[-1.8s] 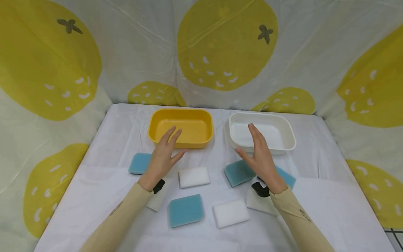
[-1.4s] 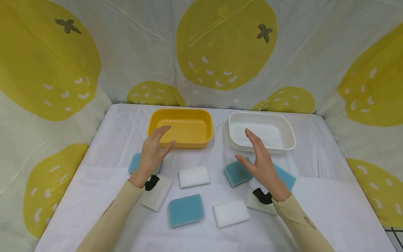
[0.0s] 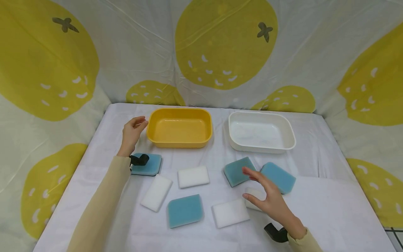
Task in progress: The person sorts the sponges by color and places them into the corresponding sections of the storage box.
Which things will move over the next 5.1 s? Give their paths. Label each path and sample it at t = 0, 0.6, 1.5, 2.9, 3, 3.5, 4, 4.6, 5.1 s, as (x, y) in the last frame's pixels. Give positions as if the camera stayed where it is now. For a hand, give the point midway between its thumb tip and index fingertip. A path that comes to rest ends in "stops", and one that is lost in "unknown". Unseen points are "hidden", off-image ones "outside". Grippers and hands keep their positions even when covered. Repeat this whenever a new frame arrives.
white rectangular sponge: (230, 213) (230, 213) (230, 213) (228, 171) (226, 164) (209, 139) (200, 129) (194, 129) (192, 130)
right hand: (249, 183) (243, 198) (236, 211) (235, 173) (233, 166) (217, 141) (206, 130) (199, 129) (198, 131)

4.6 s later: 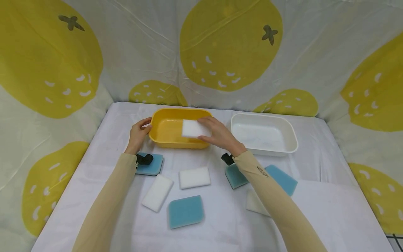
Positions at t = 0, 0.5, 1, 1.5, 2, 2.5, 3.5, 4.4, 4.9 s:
white rectangular sponge: (196, 130) (194, 131) (193, 132) (192, 137) stops
right hand: (202, 130) (200, 132) (199, 132) (200, 131) (214, 127) (223, 134) (208, 167) (204, 177) (205, 178)

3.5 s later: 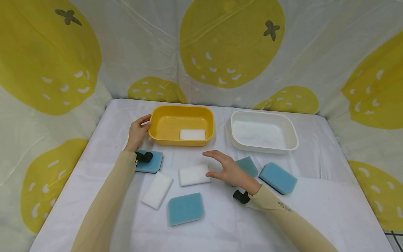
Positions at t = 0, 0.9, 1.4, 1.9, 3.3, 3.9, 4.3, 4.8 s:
white rectangular sponge: (194, 175) (194, 175) (194, 176) (193, 172) (192, 124) (194, 119) (195, 119) (196, 124)
right hand: (209, 165) (204, 175) (205, 176) (204, 172) (203, 125) (204, 119) stops

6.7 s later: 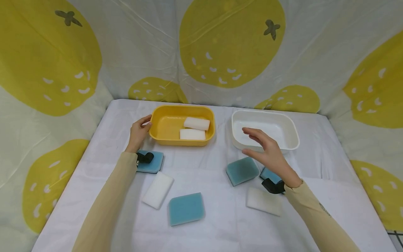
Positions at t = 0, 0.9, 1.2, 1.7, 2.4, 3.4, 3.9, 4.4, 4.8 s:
right hand: (248, 141) (283, 174) (286, 185) (287, 195) (290, 194) (281, 201) (277, 204) (276, 205) (274, 198)

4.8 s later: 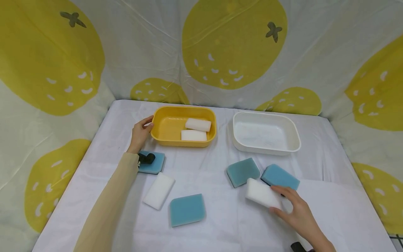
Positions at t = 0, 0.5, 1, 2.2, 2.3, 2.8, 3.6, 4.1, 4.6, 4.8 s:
white rectangular sponge: (263, 195) (248, 171) (234, 144) (193, 124) (192, 124) (190, 127) (190, 134) stops
right hand: (276, 199) (261, 175) (246, 151) (203, 127) (202, 127) (199, 129) (207, 126) (216, 123) (219, 123) (220, 123)

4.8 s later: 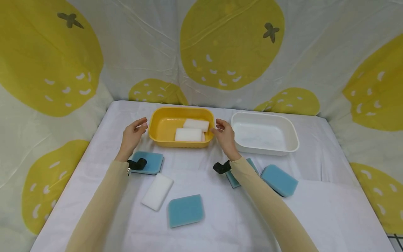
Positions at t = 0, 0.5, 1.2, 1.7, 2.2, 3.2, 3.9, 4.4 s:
white rectangular sponge: (157, 192) (157, 192) (157, 192) (157, 192) (158, 192) (160, 184) (171, 149) (174, 131)
left hand: (150, 120) (145, 132) (157, 174) (162, 191) (161, 197) (162, 190) (172, 155) (176, 136)

